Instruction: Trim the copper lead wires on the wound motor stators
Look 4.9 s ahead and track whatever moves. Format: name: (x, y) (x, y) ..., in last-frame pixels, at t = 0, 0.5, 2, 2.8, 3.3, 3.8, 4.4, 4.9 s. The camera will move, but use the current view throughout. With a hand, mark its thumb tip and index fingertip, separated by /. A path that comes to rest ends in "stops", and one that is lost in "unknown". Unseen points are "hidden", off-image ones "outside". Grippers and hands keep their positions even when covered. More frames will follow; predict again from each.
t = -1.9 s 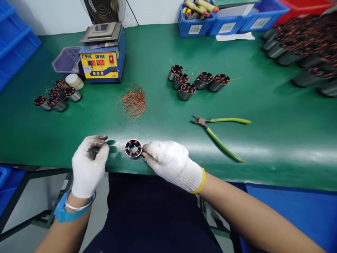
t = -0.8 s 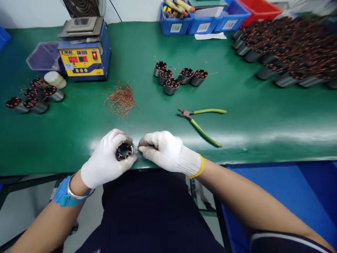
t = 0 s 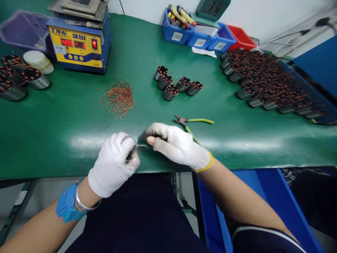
copper-wound motor stator: (130, 153) (130, 150) (130, 227) (119, 160) (119, 155) (108, 147) (109, 135) (108, 133)
left hand: (130, 148)/(135, 150) (131, 149)/(133, 148) (104, 215)/(101, 220) (123, 165)/(127, 158) (125, 157)/(117, 134) (117, 146)/(107, 136) (115, 134)/(117, 137) (117, 129)/(116, 137)
right hand: (148, 141)/(144, 141) (133, 153)/(140, 154) (143, 206)/(152, 210) (132, 158)/(134, 161) (138, 157)/(135, 138) (194, 134)/(198, 130) (192, 145)/(192, 122) (183, 133)/(185, 111)

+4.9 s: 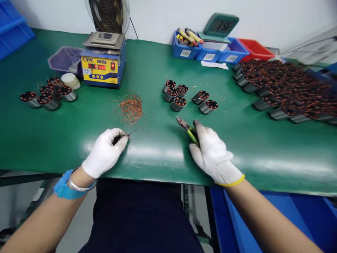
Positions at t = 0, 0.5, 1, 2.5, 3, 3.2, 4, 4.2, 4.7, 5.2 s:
copper-wound motor stator: (119, 140) (119, 140) (119, 140) (132, 151) (133, 146) (134, 144) (128, 148) (123, 154) stops
green-handled cutting pliers: (191, 132) (143, 158) hidden (121, 145) (127, 141) (131, 137) (134, 144) (126, 174) (114, 176) (128, 163)
left hand: (127, 137)/(125, 144) (126, 137)/(129, 140) (127, 140)/(125, 136) (122, 150)/(115, 157) (92, 131)/(97, 143) (117, 135)/(112, 143) (133, 141)/(130, 141) (126, 147)/(126, 144) (96, 131)/(100, 132) (114, 140)/(108, 125)
right hand: (191, 144)/(193, 122) (153, 177)/(138, 156) unknown

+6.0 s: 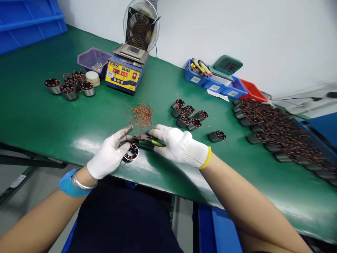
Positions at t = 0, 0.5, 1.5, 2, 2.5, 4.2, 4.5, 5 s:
copper-wound motor stator: (131, 153) (130, 153) (130, 153) (128, 153) (233, 166) hidden hidden hidden
green-handled cutting pliers: (154, 141) (156, 134) (153, 143) (126, 164) (235, 177) (200, 160) stops
copper-wound motor stator: (69, 92) (69, 92) (69, 92) hidden hidden (79, 107) (131, 161) (131, 157)
left hand: (134, 143)/(132, 127) (133, 143)/(131, 127) (118, 132)/(111, 117) unknown
right hand: (157, 146)/(148, 135) (156, 137)/(150, 131) (148, 145)/(141, 133) (130, 162)/(128, 154) (230, 179)/(227, 168) (192, 157)/(195, 153) (163, 163)/(165, 151) (146, 155)/(148, 159)

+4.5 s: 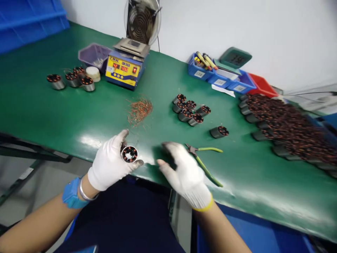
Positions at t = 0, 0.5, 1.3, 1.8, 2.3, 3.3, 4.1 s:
copper-wound motor stator: (130, 154) (127, 148) (127, 146) (128, 147) (131, 146) (141, 149) (143, 152)
left hand: (139, 162)/(127, 131) (140, 155)/(125, 125) (134, 154)/(127, 123) (137, 156)/(125, 123) (136, 155)/(119, 118) (138, 156)/(141, 142) (140, 153)/(142, 154)
right hand: (162, 157)/(164, 145) (146, 150)/(148, 153) (137, 150)/(143, 156) (139, 142)/(140, 143) (129, 142)/(131, 139) (141, 155)/(141, 157) (147, 160)/(148, 152)

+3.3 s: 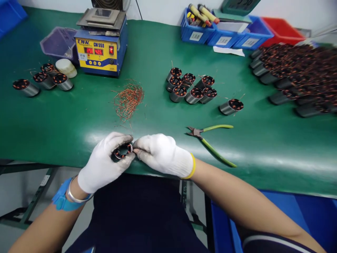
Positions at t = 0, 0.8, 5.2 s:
green-handled cutting pliers: (205, 138) (205, 138) (175, 139)
copper-wound motor stator: (123, 151) (128, 155) (108, 139)
left hand: (131, 153)/(131, 138) (133, 150)/(135, 150) (109, 138)/(115, 139)
right hand: (135, 151)/(136, 152) (139, 158)/(142, 147) (156, 154)/(149, 138)

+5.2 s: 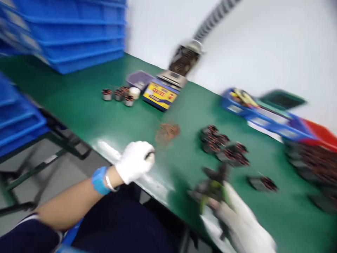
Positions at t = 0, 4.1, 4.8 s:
green-handled cutting pliers: (219, 188) (214, 176) (214, 176)
right hand: (188, 192)/(183, 173) (191, 190)/(197, 170) (169, 159)/(163, 141)

